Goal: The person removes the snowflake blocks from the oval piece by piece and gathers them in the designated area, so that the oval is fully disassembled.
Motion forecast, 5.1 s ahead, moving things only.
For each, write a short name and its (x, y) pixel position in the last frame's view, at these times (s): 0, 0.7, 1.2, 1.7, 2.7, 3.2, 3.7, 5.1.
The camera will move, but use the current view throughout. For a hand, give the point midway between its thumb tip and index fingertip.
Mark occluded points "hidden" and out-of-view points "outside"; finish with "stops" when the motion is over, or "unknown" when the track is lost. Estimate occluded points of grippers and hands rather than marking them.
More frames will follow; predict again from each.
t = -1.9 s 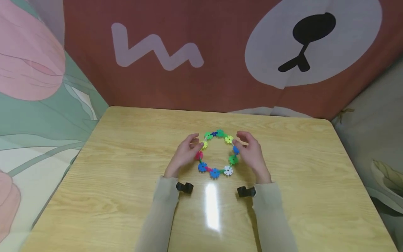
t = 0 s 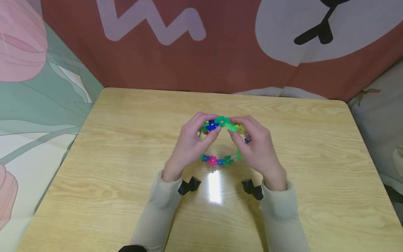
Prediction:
multicolored snowflake block chain: (220, 142) (219, 145) (219, 146) (220, 148) (220, 149) (219, 145) (219, 143) (216, 160)
blue snowflake block: (247, 140) hidden hidden hidden hidden (248, 142) hidden (239, 153)
left hand: (222, 125) (223, 128) (221, 132) (224, 133) (222, 131) (217, 130) (217, 129) (221, 130)

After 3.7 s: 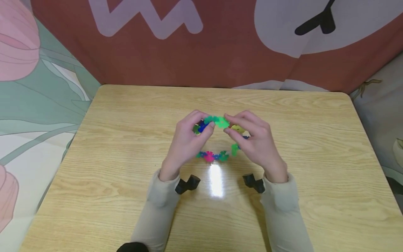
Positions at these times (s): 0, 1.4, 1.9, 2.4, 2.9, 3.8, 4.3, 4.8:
multicolored snowflake block chain: (218, 139) (215, 157) (205, 129) (208, 135) (210, 134) (208, 141) stops
yellow snowflake block: (237, 129) (237, 131) (232, 127) (233, 120) (232, 120) (232, 119) (232, 118) (237, 116)
white snowflake block: hidden (237, 140) (226, 130) (222, 122) (220, 123) (220, 122) stops
blue snowflake block: hidden (239, 149) (218, 136) (212, 124) (210, 124) (208, 124) stops
left hand: (216, 125) (219, 125) (227, 133) (224, 119) (223, 125) (221, 125) stops
right hand: (227, 125) (234, 124) (232, 120) (231, 122) (229, 122) (229, 121) (230, 120) (235, 117)

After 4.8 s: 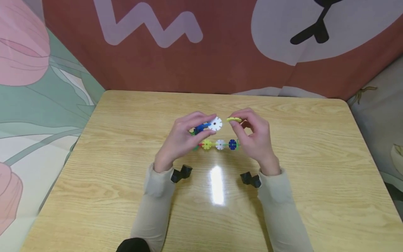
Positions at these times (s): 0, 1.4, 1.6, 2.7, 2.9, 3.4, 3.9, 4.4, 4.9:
yellow snowflake block: (234, 119) (256, 130) (255, 132) (257, 135) stops
white snowflake block: (215, 124) (209, 117) (209, 117) (209, 112) (211, 113) (221, 122) (224, 127) stops
blue snowflake block: (204, 126) (199, 122) (199, 122) (199, 116) (201, 117) (211, 124) (214, 130) stops
blue snowflake block: (197, 130) (193, 124) (193, 124) (194, 121) (195, 121) (203, 126) (205, 130) stops
left hand: (217, 126) (208, 119) (208, 119) (205, 118) (207, 119) (216, 127) (220, 133) stops
right hand: (233, 121) (261, 130) (261, 132) (257, 127) (249, 121) (230, 122) (221, 131) stops

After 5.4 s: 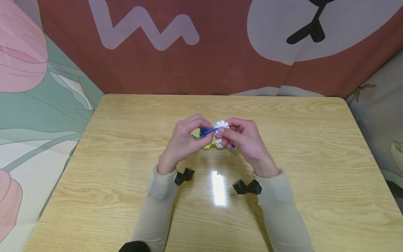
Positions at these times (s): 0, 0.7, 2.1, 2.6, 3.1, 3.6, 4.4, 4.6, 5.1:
multicolored snowflake block chain: (206, 142) (207, 142) (198, 137) (198, 137) (198, 137) (198, 137) (201, 137) (202, 138) (202, 134)
white snowflake block: (222, 127) (223, 126) (248, 116) (242, 129) (241, 133) stops
blue snowflake block: (211, 130) (212, 129) (198, 118) (198, 118) (198, 117) (199, 118) (208, 123) (212, 127) (217, 125)
blue snowflake block: (203, 132) (203, 131) (191, 121) (190, 121) (190, 120) (191, 121) (199, 126) (204, 129) (207, 128)
left hand: (215, 132) (215, 132) (203, 119) (202, 119) (203, 119) (204, 120) (209, 125) (212, 129) (213, 130)
right hand: (220, 131) (221, 129) (248, 115) (246, 129) (245, 133) (246, 134) (224, 121) (216, 127) (215, 128)

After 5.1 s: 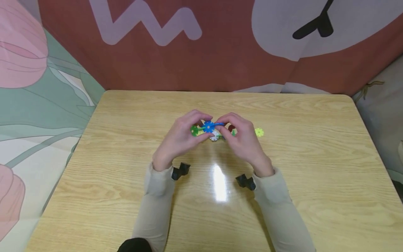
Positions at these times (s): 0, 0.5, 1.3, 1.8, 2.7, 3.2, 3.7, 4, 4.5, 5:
blue snowflake block: (219, 124) (219, 124) (220, 123) (220, 122) (241, 113) (269, 106) (279, 114) (277, 124) (272, 132) (272, 135)
left hand: (215, 129) (214, 128) (214, 128) (214, 128) (211, 125) (207, 123) stops
right hand: (217, 126) (216, 126) (219, 125) (218, 124) (240, 115) (267, 107) (280, 111) (281, 121) (277, 129) (277, 133)

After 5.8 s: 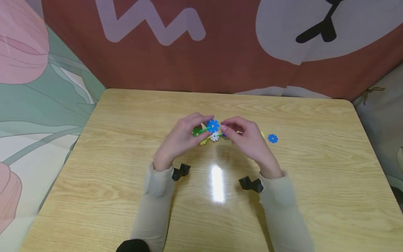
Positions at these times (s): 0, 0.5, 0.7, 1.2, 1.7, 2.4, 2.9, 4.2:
blue snowflake block: (213, 126) (216, 127) (217, 128) (218, 131) (219, 129) (225, 125) (246, 117) (238, 147)
left hand: (215, 127) (216, 131) (215, 136) (213, 136) (214, 136) (215, 134) (208, 127) (200, 120)
right hand: (224, 125) (216, 128) (215, 129) (216, 132) (217, 131) (222, 126) (245, 117) (241, 146)

